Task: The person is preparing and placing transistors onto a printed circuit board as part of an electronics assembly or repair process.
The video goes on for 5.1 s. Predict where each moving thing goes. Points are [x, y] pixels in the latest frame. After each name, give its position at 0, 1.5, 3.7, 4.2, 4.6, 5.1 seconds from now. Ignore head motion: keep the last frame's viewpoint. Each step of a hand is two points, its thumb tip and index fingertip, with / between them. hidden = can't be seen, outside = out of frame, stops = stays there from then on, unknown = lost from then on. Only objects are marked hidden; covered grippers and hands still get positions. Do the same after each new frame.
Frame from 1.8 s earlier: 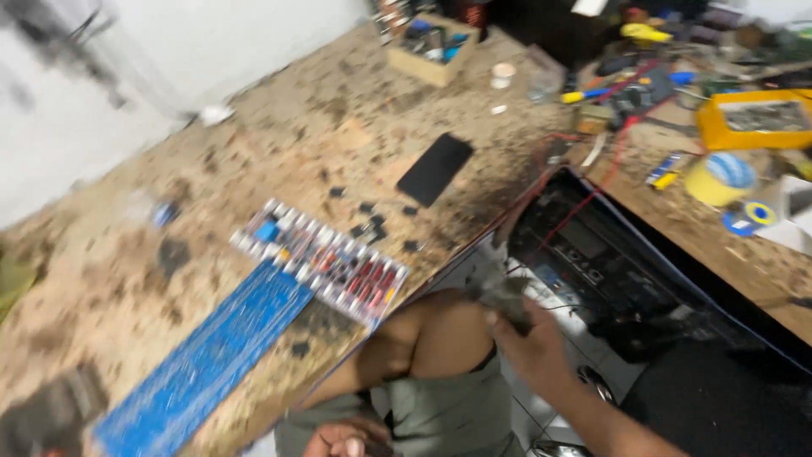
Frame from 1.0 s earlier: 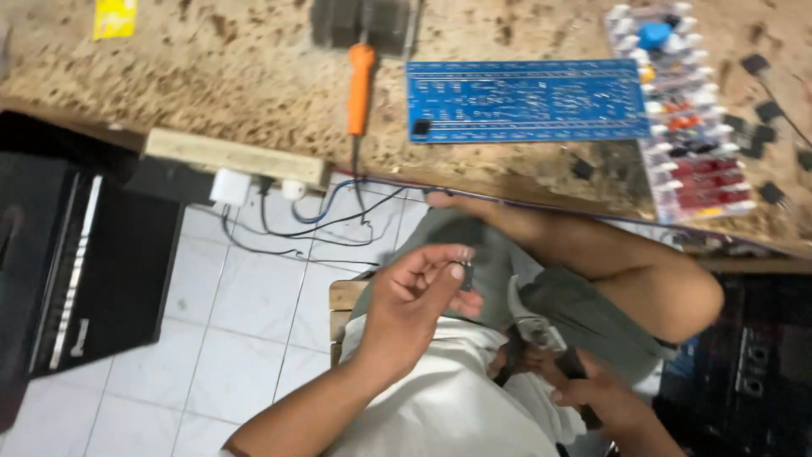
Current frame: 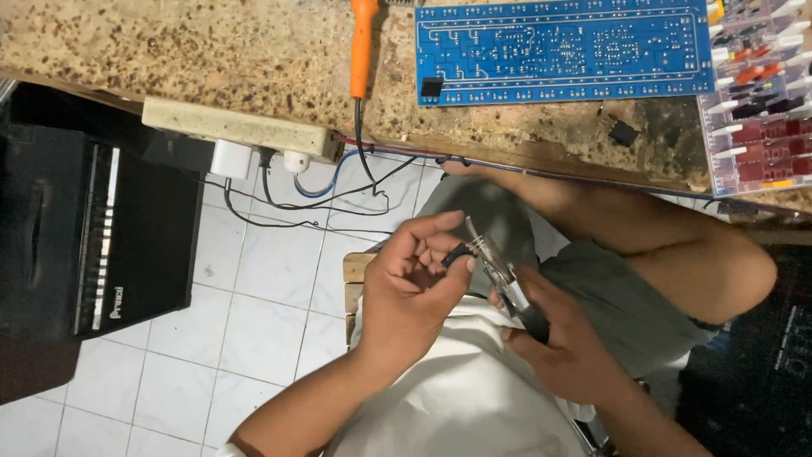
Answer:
black-handled cutting shears: [510, 291] [492, 309] hidden hidden hidden hidden
black three-legged transistor: [458, 254] [427, 266] [545, 185] [522, 167] [498, 161] [484, 141]
left hand: [469, 260]/[457, 219] [434, 269]/[423, 242] [532, 187]/[530, 178] [511, 173]/[509, 170] [477, 156]/[478, 166] [465, 140]/[470, 153]
right hand: [502, 327]/[497, 311] [493, 338]/[530, 250] unknown

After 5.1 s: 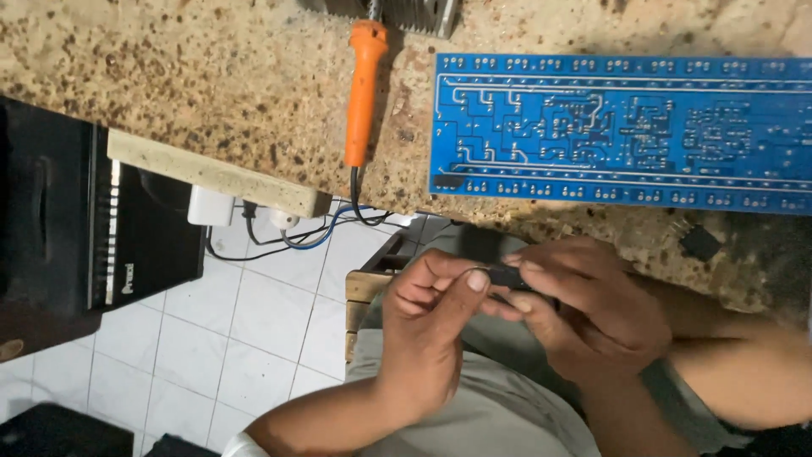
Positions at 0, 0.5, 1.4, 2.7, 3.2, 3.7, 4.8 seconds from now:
black three-legged transistor: [504, 275] [518, 195] [519, 193] [539, 178] [529, 178] [511, 182] [509, 189]
left hand: [479, 276]/[484, 283] [437, 201]/[428, 171] [434, 197]/[431, 173] [468, 231]/[473, 217] [492, 209]/[503, 212] stops
right hand: [523, 298]/[533, 266] [536, 201]/[535, 164] [543, 189]/[535, 163] [553, 178]/[562, 146] [548, 188]/[549, 154] [538, 188]/[521, 164] [524, 188]/[512, 182]

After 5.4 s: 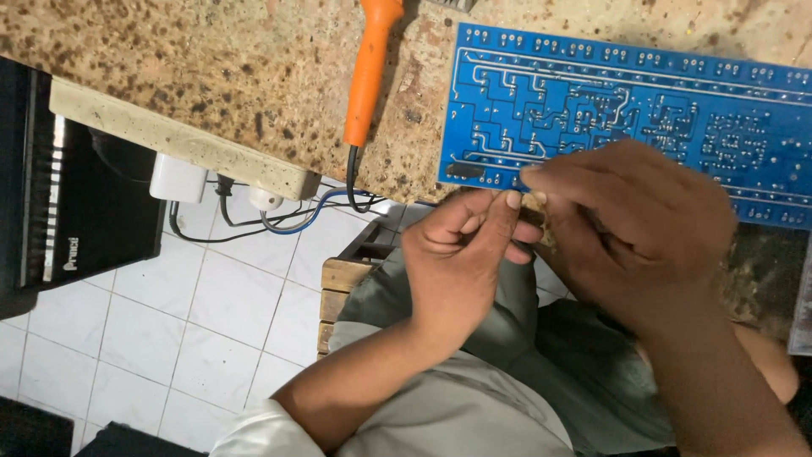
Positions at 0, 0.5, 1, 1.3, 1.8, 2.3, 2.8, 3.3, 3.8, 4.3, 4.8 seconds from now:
left hand: [512, 198]/[523, 205] [511, 198]/[524, 203] [511, 198]/[525, 204] [510, 199]/[522, 203] [511, 196]/[524, 212] [510, 199]/[517, 239] [511, 200]/[495, 246] [507, 200]/[491, 249] [509, 200]/[501, 246] [508, 198]/[487, 254] [514, 198]/[530, 223]
right hand: [547, 196]/[538, 178] [549, 205]/[544, 179] [548, 196]/[540, 167] [553, 190]/[537, 165] [545, 187]/[535, 170] [543, 190]/[535, 168] [546, 193]/[541, 182] [526, 241]/[526, 204] [529, 226]/[530, 202] [543, 207]/[535, 193] [551, 191]/[539, 178]

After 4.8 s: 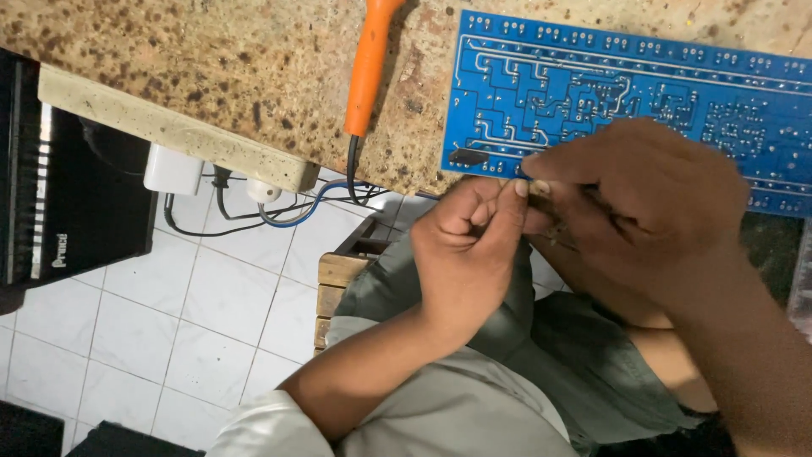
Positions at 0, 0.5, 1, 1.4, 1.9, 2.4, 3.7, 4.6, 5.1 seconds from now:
black three-legged transistor: [525, 169] [543, 176] stops
black three-legged transistor: hidden hidden hidden [734, 253] [734, 253] [715, 246] [699, 246] stops
left hand: [518, 186]/[534, 211] [520, 187]/[532, 206] [521, 197]/[529, 190] [522, 202]/[528, 193] [527, 214]/[532, 201] [542, 251]/[548, 233] [536, 300]/[540, 299] [545, 307]/[549, 307] [561, 310]/[566, 307]
right hand: [555, 179]/[543, 166] [602, 198]/[580, 138] outside/[734, 142] outside/[755, 207] [803, 307]/outside [710, 259]/[732, 246] outside [783, 278]/[804, 258] outside

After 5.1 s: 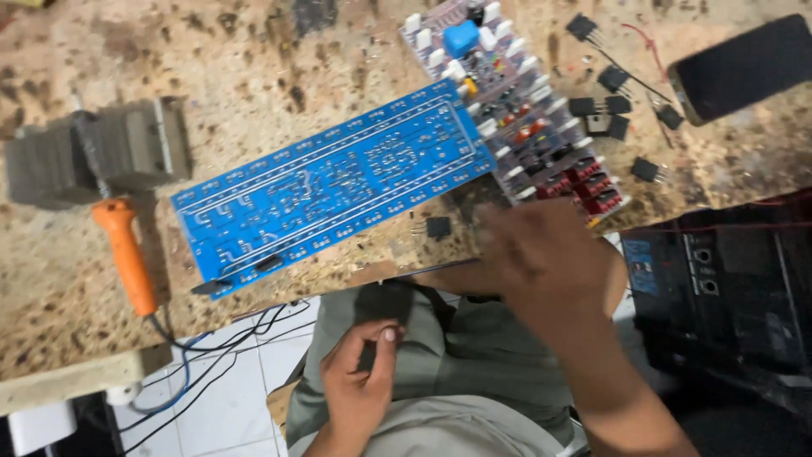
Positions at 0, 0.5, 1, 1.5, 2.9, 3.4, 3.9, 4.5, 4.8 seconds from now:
black three-legged transistor: [438, 227] [438, 227] [438, 227] [438, 227] [375, 341] [372, 331] [371, 329] stops
left hand: [387, 329]/[396, 323] [396, 325]/[403, 323] [398, 335]/[406, 332] [380, 337]/[387, 332] [339, 366]/[354, 329] [334, 353]/[357, 311] [336, 356]/[348, 306] [338, 354]/[349, 309] [341, 344]/[349, 315]
right hand: [503, 228]/[496, 212] [639, 174]/[652, 158] [602, 46]/[615, 13] [510, 178]/[499, 176] [394, 358]/[391, 341] [407, 348]/[414, 329] [396, 345]/[394, 322] [389, 338]/[386, 325] [387, 334]/[380, 306]

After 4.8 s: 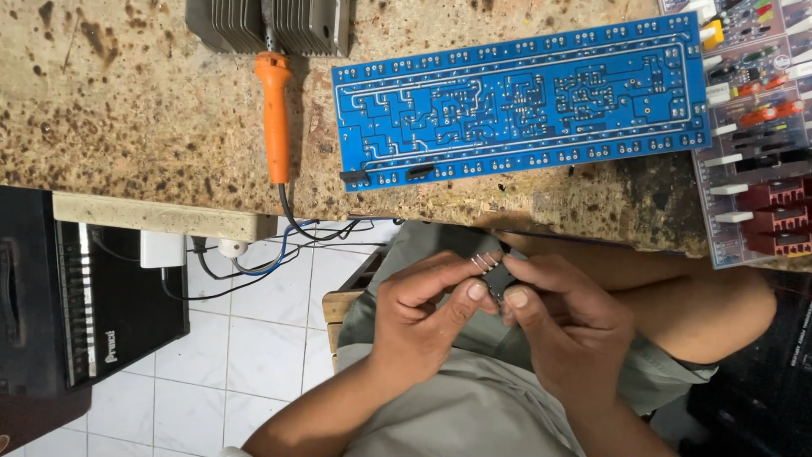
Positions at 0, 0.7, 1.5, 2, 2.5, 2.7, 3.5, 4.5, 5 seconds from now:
black-handled cutting shears: hidden hidden hidden hidden hidden hidden hidden [502, 345] [480, 333]
black three-legged transistor: [499, 278] [484, 284] [484, 286] [483, 282] [477, 291] [469, 291] [459, 271] [415, 289] [420, 301]
left hand: [482, 287]/[495, 259] [471, 294]/[480, 263] [472, 295]/[478, 266] [468, 293]/[475, 262] [471, 282]/[481, 271] [454, 277]/[474, 282] [460, 287]/[463, 257] [426, 303]/[433, 281] [432, 313]/[438, 306]
right hand: [518, 292]/[516, 261] [509, 294]/[495, 267] [509, 295]/[496, 269] [503, 292]/[498, 266] [491, 308]/[494, 289] [528, 337]/[514, 307] outside [489, 417]/[465, 338] [505, 390]/[459, 344]

